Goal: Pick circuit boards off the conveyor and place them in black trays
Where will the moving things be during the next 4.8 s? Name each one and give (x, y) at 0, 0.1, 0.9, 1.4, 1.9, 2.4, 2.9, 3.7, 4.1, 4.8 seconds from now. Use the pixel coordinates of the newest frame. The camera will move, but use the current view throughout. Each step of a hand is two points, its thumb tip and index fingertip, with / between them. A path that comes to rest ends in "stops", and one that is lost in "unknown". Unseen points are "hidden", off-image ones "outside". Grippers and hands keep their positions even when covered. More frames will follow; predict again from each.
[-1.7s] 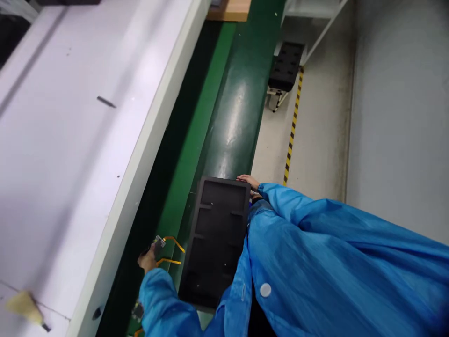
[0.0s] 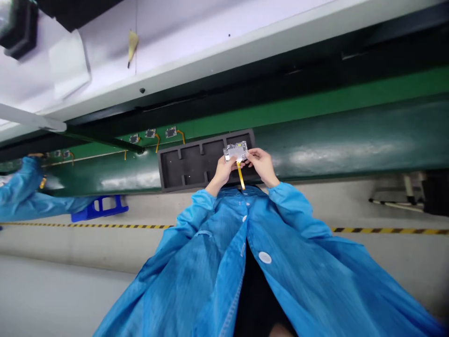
circuit board with orange ribbon cable: (236, 151) (237, 148) (239, 147) (245, 147) (242, 145) stops
circuit board with orange ribbon cable: (171, 132) (171, 132) (171, 132) (175, 130) (179, 129) (185, 128) (229, 158) (243, 159) stops
left hand: (239, 152)/(238, 154) (240, 148)/(239, 149) (235, 156)/(230, 156) (177, 127)/(169, 126) unknown
right hand: (244, 153)/(247, 154) (245, 154)/(248, 152) (246, 160)/(244, 158) (241, 157)/(244, 155) (239, 152)/(242, 152) (210, 137)/(210, 135) (237, 156)/(242, 163) (252, 165)/(253, 162) (253, 169)/(252, 166) (249, 168)/(243, 155)

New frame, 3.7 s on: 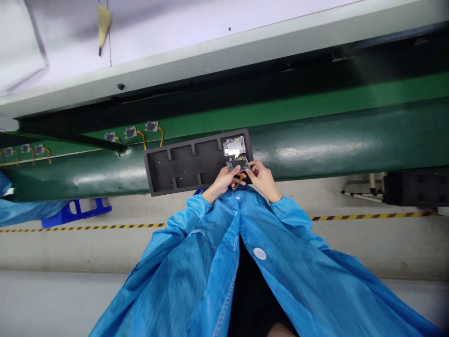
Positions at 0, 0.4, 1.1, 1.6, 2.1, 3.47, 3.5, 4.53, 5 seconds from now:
circuit board with orange ribbon cable: (152, 126) (152, 126) (152, 126) (152, 126) (163, 122) (186, 172) (187, 172) (210, 151) (212, 151)
left hand: (241, 165)/(243, 169) (232, 179)/(221, 166) (225, 177)/(226, 173) (161, 128)/(162, 129) (168, 126)/(155, 118) (181, 178)/(174, 177) (182, 179)/(176, 177) (209, 154)/(208, 151) (153, 138)/(154, 138)
right hand: (246, 170)/(247, 166) (247, 173)/(245, 170) (243, 172)/(237, 158) (246, 173)/(239, 162) (240, 173)/(239, 166) (193, 170)/(197, 169) (194, 171)/(199, 170) (213, 168)/(211, 164) (212, 172)/(209, 163)

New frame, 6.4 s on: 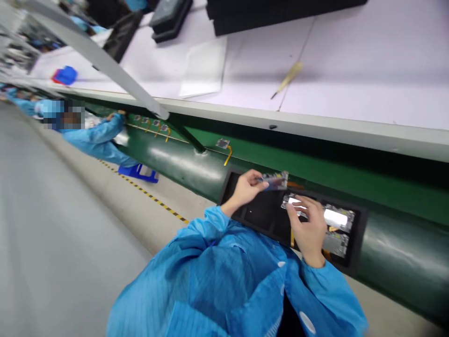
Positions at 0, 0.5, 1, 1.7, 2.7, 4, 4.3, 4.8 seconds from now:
circuit board with orange ribbon cable: (274, 182) (290, 228) (312, 244) (299, 233) (287, 228) (288, 224) (291, 226) (291, 226)
circuit board with orange ribbon cable: (223, 143) (223, 143) (223, 143) (223, 143) (223, 143) (247, 144) (252, 150) (256, 211)
left hand: (271, 183)/(260, 178) (287, 231)/(274, 219) (302, 240)/(290, 227) (299, 233)/(284, 234) (274, 235)/(275, 225) (244, 145)/(242, 140) (251, 151)/(241, 147) (251, 212)/(242, 202)
right hand: (289, 205)/(292, 199) (298, 226)/(299, 219) (314, 241)/(313, 240) (308, 237)/(306, 233) (292, 236)/(288, 224) (306, 233)/(301, 226) (297, 216)/(292, 212) (266, 211)/(265, 211)

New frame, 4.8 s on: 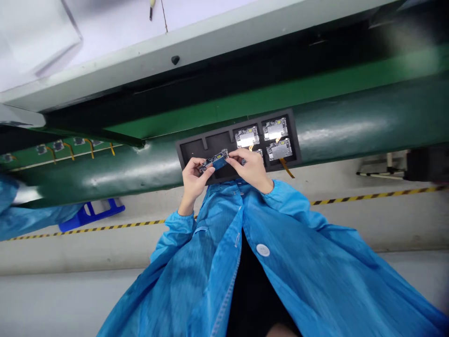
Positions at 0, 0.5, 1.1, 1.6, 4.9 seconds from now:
circuit board with orange ribbon cable: (214, 162) (224, 160) (220, 143) stops
left hand: (214, 166)/(203, 165) (221, 160)/(216, 157) (221, 148)/(215, 145) (176, 150)/(174, 150) (309, 215)/(311, 211)
right hand: (225, 158)/(226, 159) (231, 160)/(230, 159) (238, 172)/(233, 170) (224, 171)/(220, 167) (327, 179)/(330, 186)

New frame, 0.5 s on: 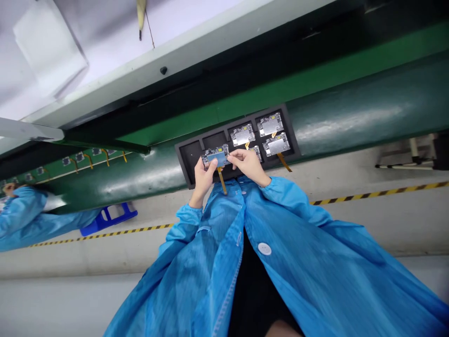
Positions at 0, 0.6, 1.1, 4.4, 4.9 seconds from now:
circuit board with orange ribbon cable: (216, 157) (216, 143) stops
left hand: (216, 158)/(213, 157) (219, 148)/(213, 146) (176, 153)/(174, 153) (318, 212)/(320, 208) (313, 181)/(305, 184)
right hand: (225, 158)/(226, 158) (235, 170)/(231, 168) (223, 170)/(219, 167) (335, 174)/(339, 180) (352, 175)/(348, 180)

